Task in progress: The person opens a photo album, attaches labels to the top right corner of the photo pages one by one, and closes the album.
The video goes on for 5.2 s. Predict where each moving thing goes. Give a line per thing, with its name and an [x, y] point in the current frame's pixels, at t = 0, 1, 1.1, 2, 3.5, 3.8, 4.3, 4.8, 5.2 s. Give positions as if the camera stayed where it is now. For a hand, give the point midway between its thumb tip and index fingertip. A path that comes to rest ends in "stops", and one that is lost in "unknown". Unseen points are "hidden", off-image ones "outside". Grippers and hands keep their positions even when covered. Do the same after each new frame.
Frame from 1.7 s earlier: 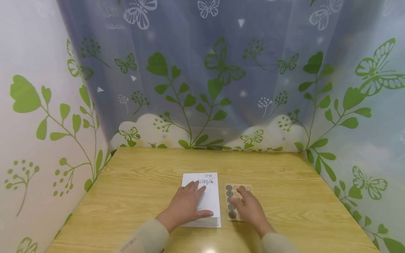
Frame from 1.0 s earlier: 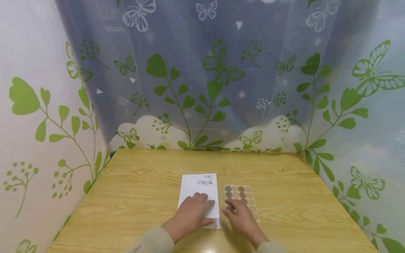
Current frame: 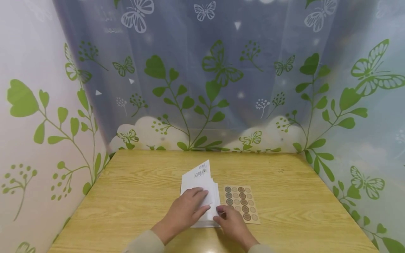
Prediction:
white photo album: [200, 199] [199, 199] [199, 199] [186, 199] [179, 202] stops
left hand: [208, 195] [189, 187] [186, 185] [154, 187] [142, 206] [161, 200] [191, 201] [197, 203] [197, 203]

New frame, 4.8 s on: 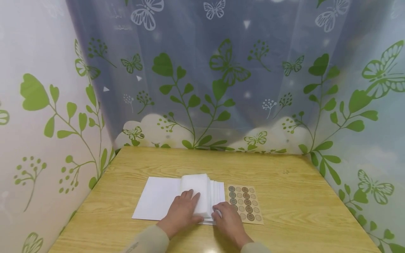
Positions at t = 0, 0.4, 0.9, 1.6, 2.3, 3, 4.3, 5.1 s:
white photo album: [182, 200] [182, 199] [182, 200] [182, 198] [181, 199] [190, 200] [205, 205] [209, 207]
left hand: [201, 202] [201, 201] [201, 201] [193, 191] [173, 183] [162, 189] [171, 205] [172, 208]
right hand: [213, 207] [213, 207] [213, 207] [210, 206] [209, 207] [218, 207] [236, 213] [240, 215]

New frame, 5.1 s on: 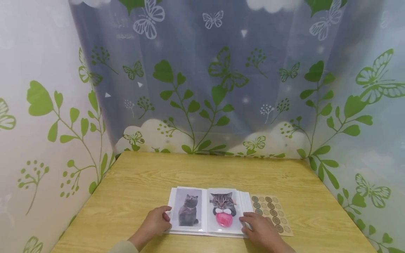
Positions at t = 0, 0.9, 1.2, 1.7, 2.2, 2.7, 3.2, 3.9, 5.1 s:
brown sheet of round stickers: [270, 214] [270, 214] [270, 214] [270, 214] [270, 214] [271, 215] [271, 216] [269, 207] [256, 193]
left hand: [171, 212] [183, 192] [198, 189] [233, 193] [251, 201] [254, 207] [258, 208] [259, 203] [243, 184]
right hand: [239, 219] [266, 200] [277, 200] [283, 202] [280, 202] [280, 207] [279, 208] [272, 198] [268, 190]

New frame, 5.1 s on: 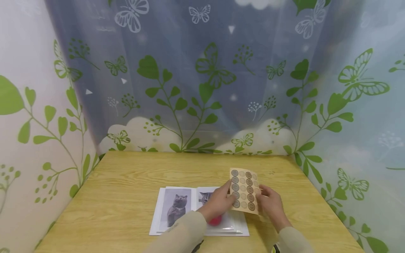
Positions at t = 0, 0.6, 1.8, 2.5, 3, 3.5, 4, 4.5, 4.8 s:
brown sheet of round stickers: [244, 190] [236, 202] [241, 202] [232, 197] [229, 192] [229, 191] stops
round brown sticker label: [235, 173] [235, 173] [235, 173] [235, 173] [223, 198] [225, 198] [225, 199] stops
left hand: [232, 182] [216, 175] [220, 197] [218, 193] [219, 194] [221, 194] stops
right hand: [256, 187] [247, 190] [244, 183] [236, 183] [224, 193] stops

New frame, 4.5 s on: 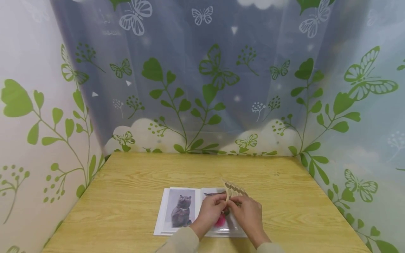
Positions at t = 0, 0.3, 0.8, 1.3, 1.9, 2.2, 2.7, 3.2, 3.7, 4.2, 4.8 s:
brown sheet of round stickers: [235, 192] [235, 192] [236, 192] [236, 192] [235, 197] [242, 200] [256, 206] [273, 218] stops
round brown sticker label: [228, 200] [230, 200] [230, 201] [232, 199] [242, 195] [253, 192] [260, 190] [259, 191] [246, 191] [228, 189] [215, 190]
left hand: [227, 195] [228, 195] [227, 196] [225, 195] [224, 194] [225, 195] [239, 199] [248, 208] [229, 196] [205, 193] [184, 204]
right hand: [227, 197] [228, 196] [230, 196] [232, 194] [242, 191] [251, 188] [259, 187] [259, 188] [248, 187] [235, 186] [221, 185]

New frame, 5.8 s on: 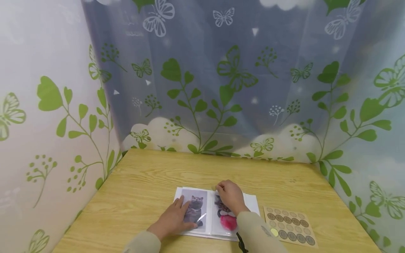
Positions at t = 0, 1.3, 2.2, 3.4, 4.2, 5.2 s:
round brown sticker label: [216, 188] [209, 191] [204, 193] [204, 194] hidden hidden
right hand: [216, 185] [208, 187] [204, 189] [204, 195] [201, 193] [200, 196]

